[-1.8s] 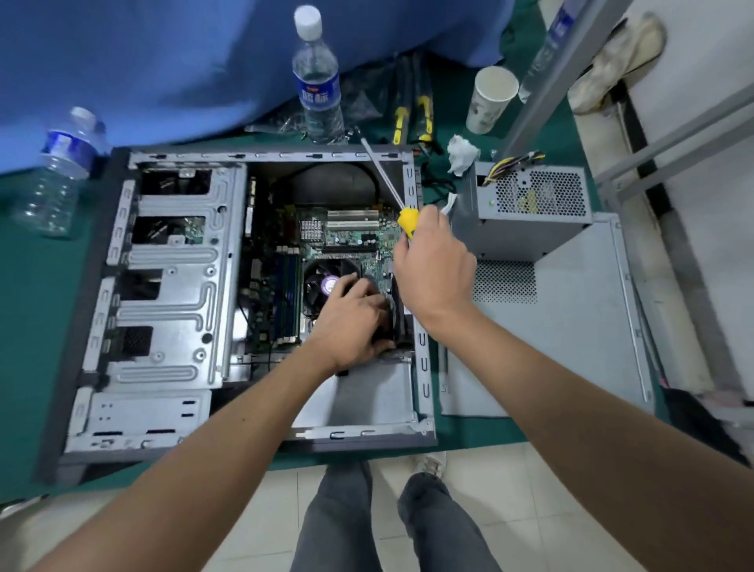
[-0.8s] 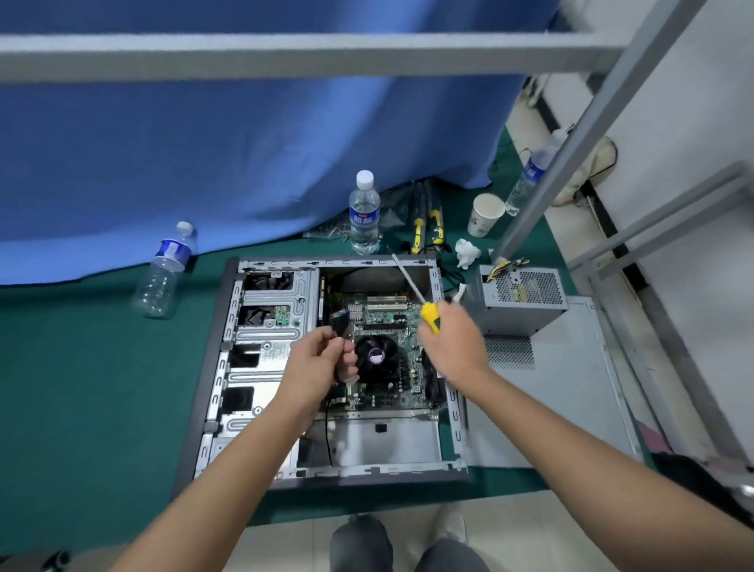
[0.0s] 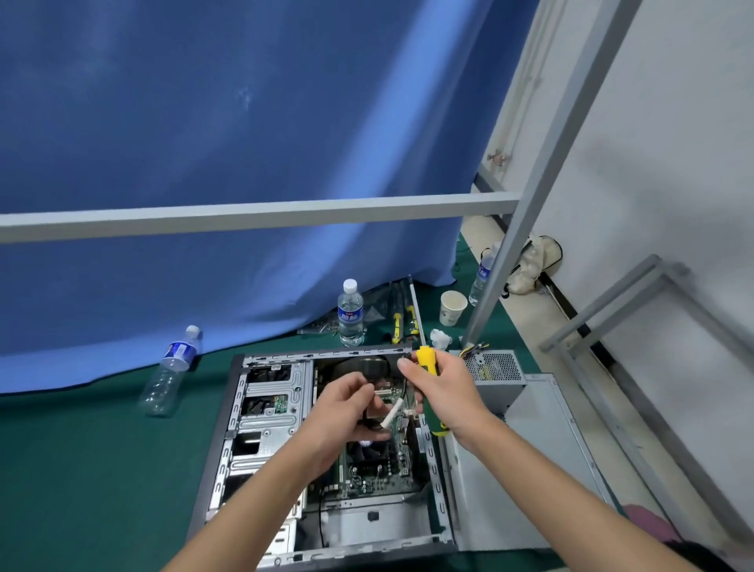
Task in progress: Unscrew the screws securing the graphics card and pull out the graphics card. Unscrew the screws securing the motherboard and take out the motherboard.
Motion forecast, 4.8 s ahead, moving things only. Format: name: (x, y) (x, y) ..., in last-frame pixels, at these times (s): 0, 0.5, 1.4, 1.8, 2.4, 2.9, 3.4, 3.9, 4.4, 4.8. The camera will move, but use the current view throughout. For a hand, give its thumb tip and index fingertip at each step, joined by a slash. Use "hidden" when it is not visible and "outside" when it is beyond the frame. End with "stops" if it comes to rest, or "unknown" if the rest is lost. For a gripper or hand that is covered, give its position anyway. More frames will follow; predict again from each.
green and yellow screwdriver: (426, 357) (455, 342) (509, 358) (492, 356) (405, 392) (289, 409) (300, 397) (367, 366) (394, 367) (379, 362)
short black adapter cable with white connector: (379, 389) (435, 345) (484, 358) stops
left hand: (373, 386)/(380, 396) (456, 373)/(455, 357) (426, 436)/(420, 368) (426, 438)/(418, 373) (415, 446)/(419, 408) (297, 416)/(297, 427) (307, 390)/(316, 415) (293, 376)/(296, 374) (307, 383)/(294, 366) (308, 382)/(295, 368)
right hand: (399, 361)/(404, 373) (439, 346)/(445, 346) (493, 361)/(499, 356) (488, 359)/(486, 341) (398, 388)/(403, 379) (397, 395)/(404, 370) (309, 440)/(317, 404) (382, 371)/(379, 356) (394, 355)/(400, 346) (391, 347)/(400, 351)

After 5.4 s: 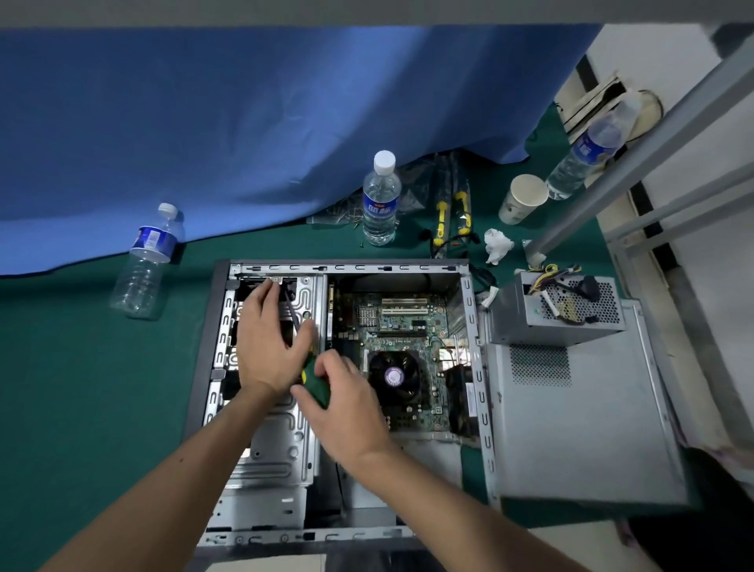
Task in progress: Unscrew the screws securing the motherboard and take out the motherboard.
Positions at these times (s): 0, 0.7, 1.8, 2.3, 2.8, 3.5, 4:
right hand: (293, 388)/(317, 381) (435, 323)/(429, 326) (426, 329)/(419, 342) (426, 329)/(418, 340) (429, 329)/(420, 338) (427, 329)/(422, 332) (432, 326)/(428, 333)

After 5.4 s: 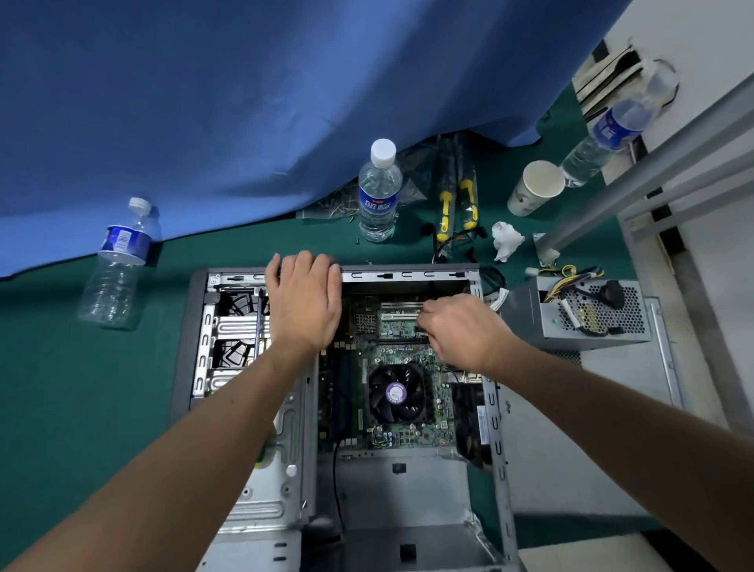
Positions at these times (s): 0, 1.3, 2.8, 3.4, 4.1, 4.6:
right hand: (435, 329)/(429, 330) (421, 296)/(429, 308) (417, 303)/(422, 316) (417, 305)/(424, 319) (429, 304)/(432, 310) (413, 300)/(422, 310)

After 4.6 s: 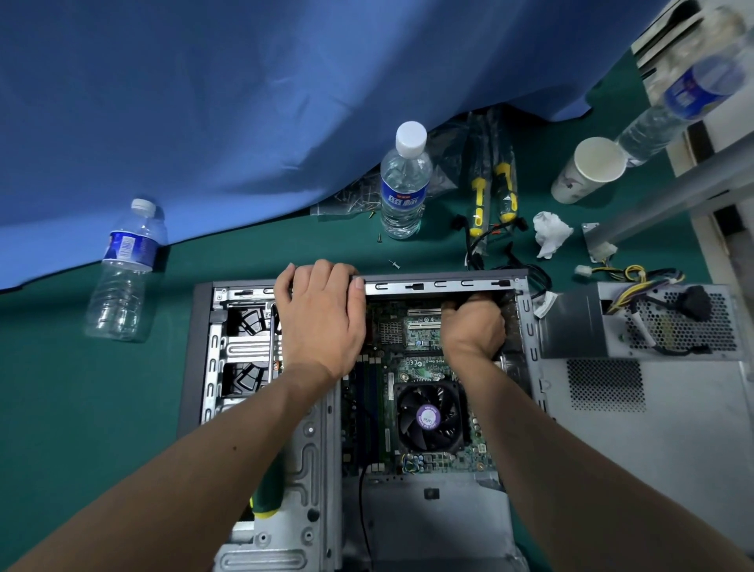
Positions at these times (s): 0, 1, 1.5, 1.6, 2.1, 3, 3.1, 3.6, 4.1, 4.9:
left hand: (350, 276)/(349, 285) (351, 276)/(350, 285) (350, 276)/(349, 285) (350, 276)/(349, 285) (349, 277)/(350, 286) (352, 275)/(351, 286) (352, 275)/(350, 286) (353, 275)/(346, 269) (380, 331)/(367, 330) (370, 303)/(345, 301)
right hand: (444, 306)/(454, 317) (442, 304)/(451, 319) (445, 308)/(453, 312) (445, 310)/(452, 312) (452, 303)/(455, 314) (467, 324)/(466, 312) (487, 275)/(482, 269) (479, 243)/(492, 286) (482, 243)/(494, 287) (482, 242)/(495, 280)

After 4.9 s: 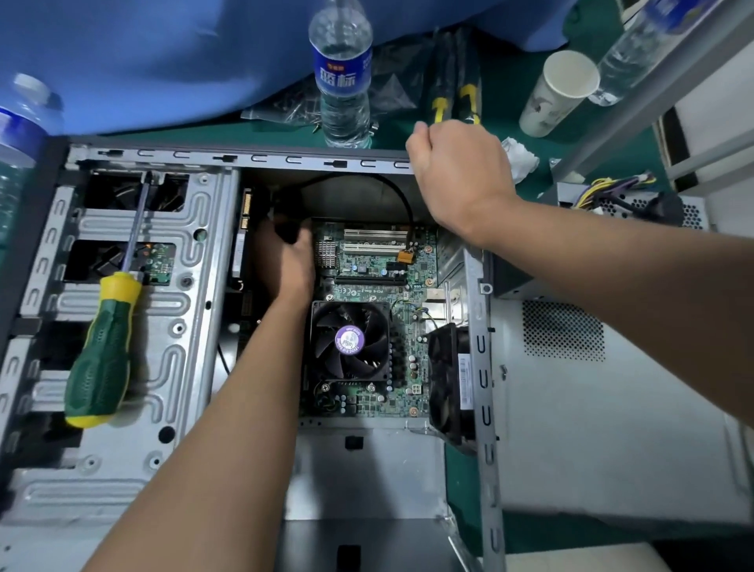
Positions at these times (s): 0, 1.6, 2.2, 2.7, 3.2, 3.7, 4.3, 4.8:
left hand: (300, 219)/(273, 220) (298, 213)/(282, 221) (295, 219)/(269, 217) (297, 221)/(285, 222) (293, 221)/(277, 224) (297, 214)/(280, 218) (316, 214)/(308, 229) (286, 293)/(273, 260)

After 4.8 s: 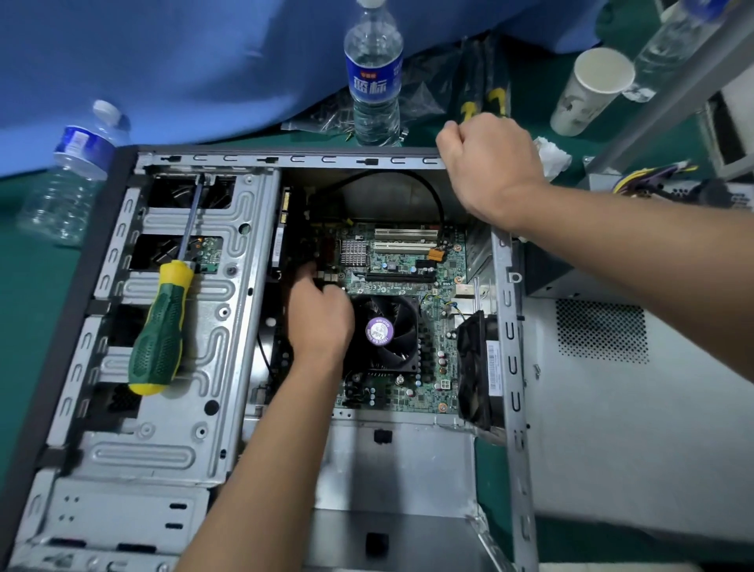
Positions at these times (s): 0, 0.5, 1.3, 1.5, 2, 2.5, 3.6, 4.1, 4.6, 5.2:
thin black cable: hidden hidden (296, 490) (299, 491) (302, 442) (325, 283) hidden hidden hidden hidden
left hand: (319, 288)/(307, 258) (313, 262)/(297, 255) (295, 394)/(309, 400) (328, 383)/(331, 370) (317, 324)/(308, 326) (329, 294)/(325, 276) (336, 251)/(317, 244) (307, 225)/(295, 219) (300, 217)/(281, 226) (300, 218)/(285, 222)

